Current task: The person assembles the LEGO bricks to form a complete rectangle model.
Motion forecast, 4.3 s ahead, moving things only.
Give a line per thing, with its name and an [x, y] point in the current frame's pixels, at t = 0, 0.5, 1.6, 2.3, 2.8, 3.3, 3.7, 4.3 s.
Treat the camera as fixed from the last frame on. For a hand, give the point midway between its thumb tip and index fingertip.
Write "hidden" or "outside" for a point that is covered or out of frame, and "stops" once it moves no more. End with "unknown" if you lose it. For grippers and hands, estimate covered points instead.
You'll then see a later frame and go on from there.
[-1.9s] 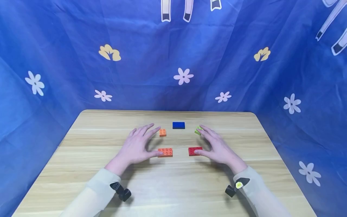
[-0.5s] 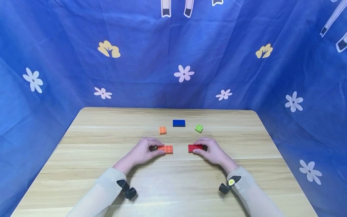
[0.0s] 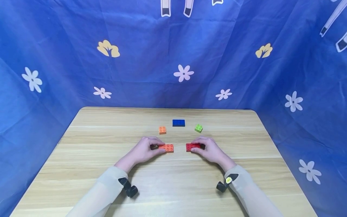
red LEGO brick: [193, 147] [191, 147] [187, 147] stops
right hand: [182, 148] [179, 147] [174, 147] [174, 145] [172, 129] [170, 122] stops

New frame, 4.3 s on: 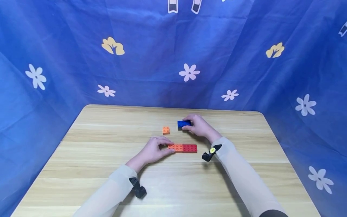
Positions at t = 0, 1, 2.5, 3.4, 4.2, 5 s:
blue LEGO brick: [184, 124] [185, 135] [183, 146] stops
right hand: [173, 124] [172, 135] [171, 146] [174, 146] [174, 147] [182, 140]

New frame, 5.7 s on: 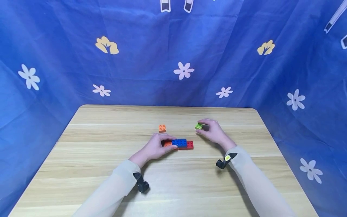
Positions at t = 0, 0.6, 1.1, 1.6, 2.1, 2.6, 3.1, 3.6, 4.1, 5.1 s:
small lime green LEGO brick: [199, 127] [199, 127] [198, 127] [196, 130] [193, 135] [191, 143] stops
left hand: [168, 144] [168, 144] [168, 144] [168, 144] [168, 144] [168, 144] [168, 144] [168, 144] [157, 130] [155, 127]
right hand: [188, 127] [189, 127] [187, 127] [186, 131] [182, 136] [180, 143] stops

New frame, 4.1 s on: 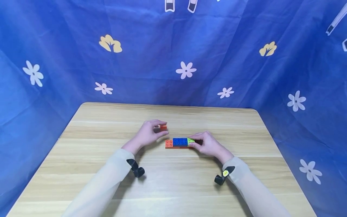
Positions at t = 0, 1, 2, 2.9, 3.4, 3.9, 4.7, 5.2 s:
small orange LEGO brick: [163, 128] [163, 125] [169, 141] [169, 142] [170, 142] [169, 140] [169, 138] [168, 137]
left hand: [158, 129] [156, 126] [162, 142] [163, 143] [163, 143] [161, 141] [160, 137] [160, 140]

